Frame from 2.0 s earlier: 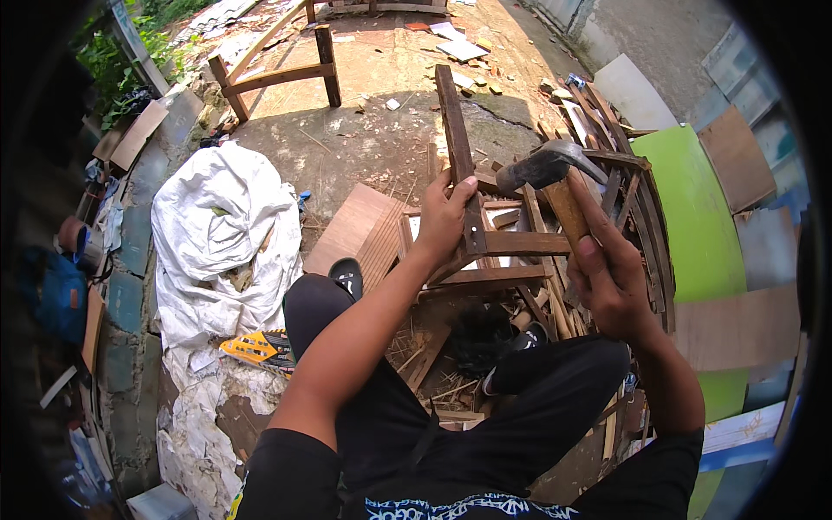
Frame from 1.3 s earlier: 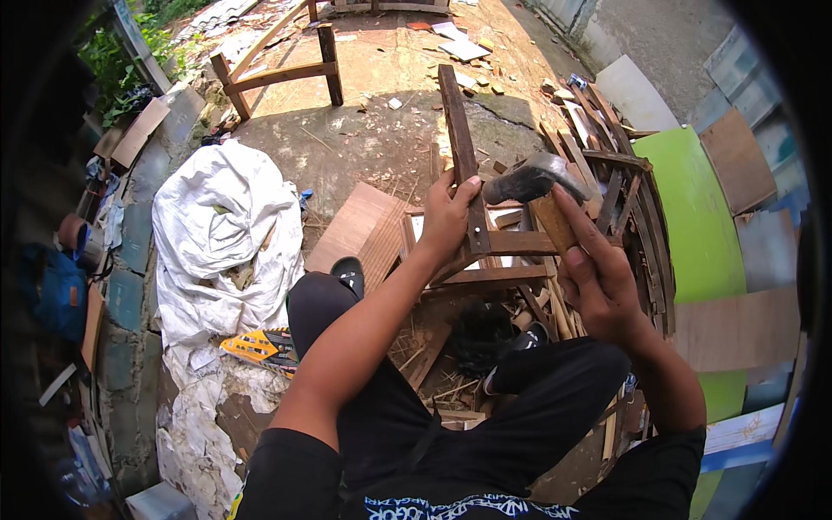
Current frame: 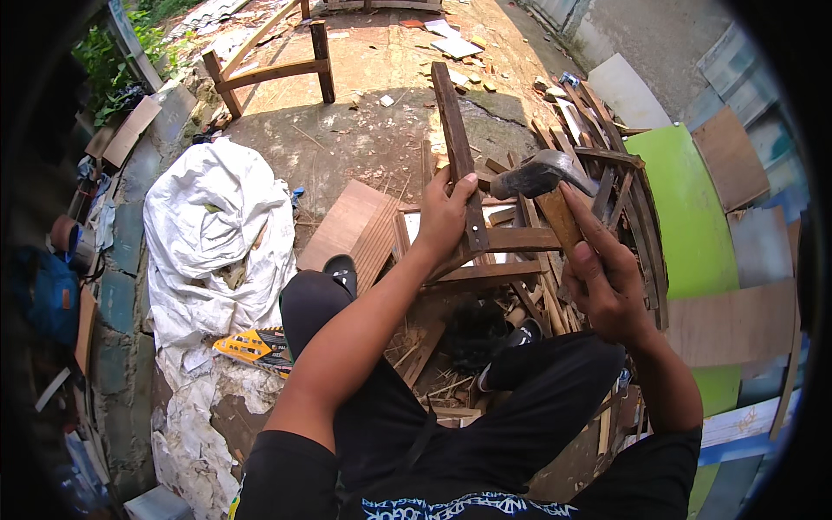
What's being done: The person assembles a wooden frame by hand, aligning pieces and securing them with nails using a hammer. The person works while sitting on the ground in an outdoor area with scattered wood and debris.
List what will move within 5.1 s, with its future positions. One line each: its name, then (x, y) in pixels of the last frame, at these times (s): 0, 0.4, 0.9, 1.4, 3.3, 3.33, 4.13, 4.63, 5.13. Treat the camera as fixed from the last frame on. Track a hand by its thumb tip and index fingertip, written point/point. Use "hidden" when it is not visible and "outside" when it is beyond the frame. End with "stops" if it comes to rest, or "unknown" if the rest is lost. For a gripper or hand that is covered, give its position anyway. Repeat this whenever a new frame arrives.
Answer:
claw hammer with wooden handle: (559, 213) (618, 219) (538, 225) (550, 230) (622, 262) (621, 259) (613, 249) (629, 256) (609, 253)
dark wooden frame with legs: (503, 239) (508, 242) (502, 241) (511, 242) (506, 248) (507, 246) (512, 239) (517, 250) (495, 254)
left hand: (473, 176)/(478, 180) (476, 181)/(481, 185) (469, 175)/(475, 178) (476, 177)/(480, 178) (472, 186)/(474, 179) (470, 184)/(473, 178) (459, 217)/(455, 226) (461, 228)/(460, 220) (432, 244)/(432, 220)
right hand: (570, 254)/(554, 203) (571, 259)/(558, 208) (566, 252)/(544, 207) (567, 263)/(551, 219) (628, 254)/(607, 260) (626, 252)/(606, 258) (607, 233)/(597, 240) (618, 246)/(610, 244) (593, 255)/(590, 254)

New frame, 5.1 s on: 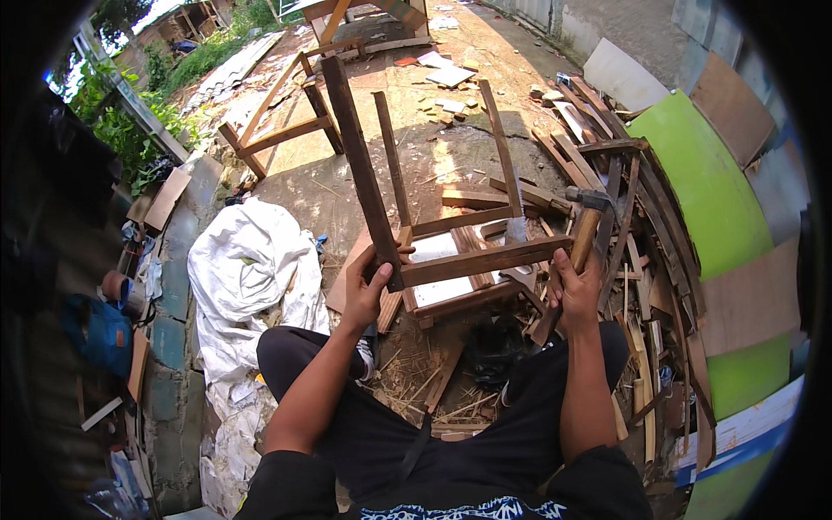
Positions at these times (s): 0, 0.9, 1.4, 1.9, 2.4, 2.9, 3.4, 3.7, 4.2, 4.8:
claw hammer with wooden handle: (581, 240) (585, 226) (585, 238) (524, 241) (527, 254) (542, 251) (524, 247) (514, 236) stops
dark wooden frame with legs: (455, 264) (431, 227) (428, 227) (425, 220) (434, 227) (430, 226) (411, 246) (403, 241) stops
left hand: (392, 264)/(400, 244) (349, 212)/(368, 214) (306, 212)/(331, 212) (320, 218)/(342, 204) (338, 212)/(372, 199) (305, 229)/(329, 224) (303, 229)/(327, 213) (291, 232)/(319, 226) (295, 236)/(317, 218) (309, 249)/(320, 234)
right hand: (561, 247)/(563, 247) (577, 222)/(570, 227) (586, 213)/(575, 227) (544, 203)/(512, 205) (546, 214)/(527, 207) (549, 224)/(530, 222) (514, 226)/(503, 232) (508, 232)/(491, 242) stops

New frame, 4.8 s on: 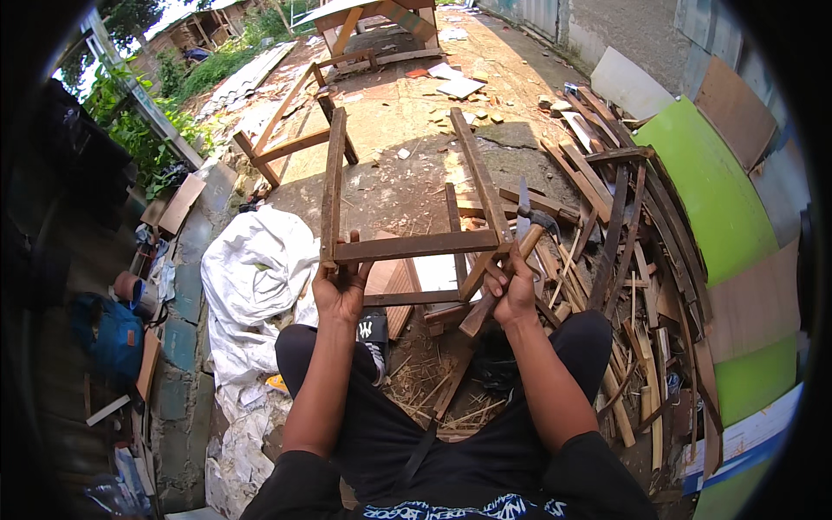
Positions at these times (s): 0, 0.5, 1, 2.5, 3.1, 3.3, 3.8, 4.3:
claw hammer with wooden handle: (524, 250) (523, 256) (517, 251) (498, 251) (517, 255) (515, 253) (492, 258) (485, 250)
dark wooden frame with legs: (419, 246) (420, 245) (413, 244) (402, 240) (421, 240) (419, 238) (410, 241) (404, 247)
left hand: (324, 254)/(336, 240) (326, 254)/(339, 237) (309, 244)/(324, 233) (316, 225)/(331, 216) (353, 217)/(353, 207) (364, 216)/(352, 206) (360, 231)/(353, 253) (319, 201)/(325, 219)
right hand: (515, 243)/(503, 247) (527, 238)/(509, 243) (501, 244)/(486, 234) (481, 250)/(469, 246) (508, 256)/(495, 254) (511, 255)/(490, 258) (497, 251)/(470, 264) (485, 247)/(460, 265)

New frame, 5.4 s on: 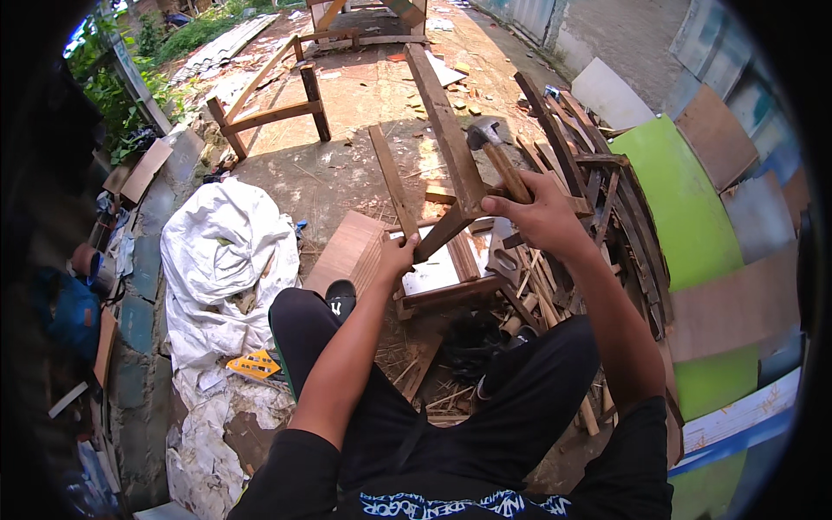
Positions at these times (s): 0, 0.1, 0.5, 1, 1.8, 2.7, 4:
claw hammer with wooden handle: (510, 175) (504, 185) (477, 195) (487, 200) (467, 215) (517, 205) (586, 207)
dark wooden frame with legs: (474, 203) (477, 211) (464, 219) (473, 224) (454, 239) (473, 229) (491, 259)
left hand: (415, 232)/(417, 245) (427, 239)/(425, 253) (434, 253)/(428, 264) (437, 258)/(422, 254) (431, 178)/(428, 172) (434, 175)/(437, 171) (428, 181)/(427, 168)
right hand: (480, 202)/(496, 205) (478, 213)/(498, 212) (459, 223)/(479, 212) (466, 225)/(481, 216) (446, 240)/(462, 229) (520, 228)/(504, 223) (573, 211)/(570, 223)

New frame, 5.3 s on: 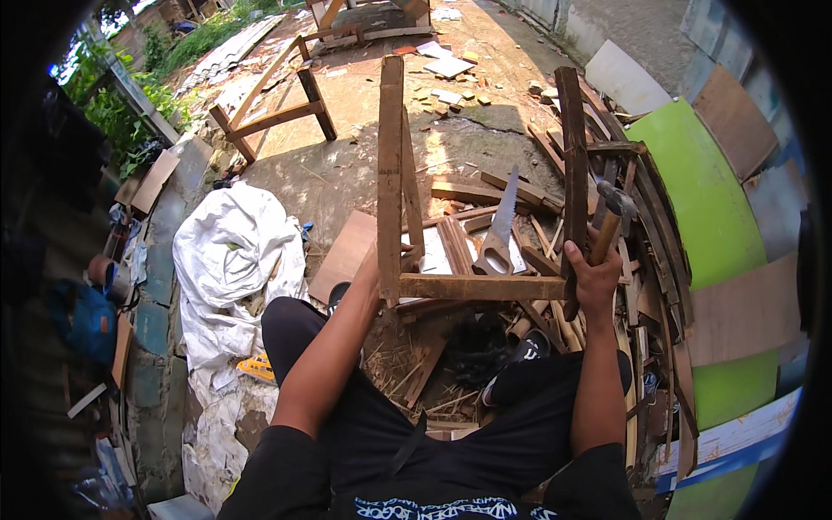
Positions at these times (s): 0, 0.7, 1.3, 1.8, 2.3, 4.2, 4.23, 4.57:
claw hammer with wooden handle: (606, 234) (595, 252) (591, 246) (590, 248) (579, 252) (569, 181) stops
dark wooden frame with legs: (468, 286) (454, 296) (458, 281) (464, 284) (460, 280) (471, 230) stops
left hand: (408, 231)/(416, 235) (392, 242)/(390, 230) (390, 224)/(404, 235) (393, 230)/(394, 239) (387, 220)/(393, 230) (388, 214)/(392, 194) stops
right hand: (567, 242)/(578, 226) (553, 254)/(569, 235) (557, 246)/(569, 233) (557, 245)/(566, 237) (552, 245)/(561, 245) (548, 189)/(550, 191) stops

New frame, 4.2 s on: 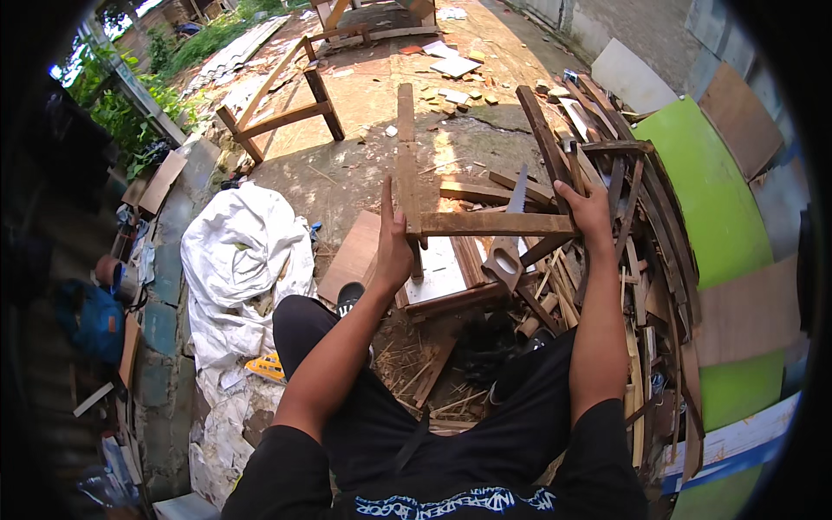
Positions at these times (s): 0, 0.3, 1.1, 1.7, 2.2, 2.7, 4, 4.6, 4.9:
claw hammer with wooden handle: (577, 175) (577, 173) (583, 175) (576, 175) (582, 208) (587, 224) (608, 224) (594, 221) (603, 209)
dark wooden frame with legs: (481, 224) (479, 221) (483, 222) (484, 218) (457, 248) (453, 251) (451, 299) (451, 295) (461, 288)
left hand: (398, 209)/(399, 185) (396, 210)/(400, 184) (401, 162)/(400, 145) (407, 183)/(405, 168) (360, 181)/(366, 187) (341, 179)/(359, 189) (346, 126)/(362, 134) (357, 132)/(367, 143) (359, 133)/(369, 145)
right hand: (556, 183)/(559, 185) (556, 180)/(560, 185) (561, 183)/(566, 186) (559, 183)/(560, 192) (547, 202)/(558, 198) (550, 197)/(558, 198) (569, 200)/(566, 201) (563, 194)/(560, 197) (574, 183)/(570, 189)

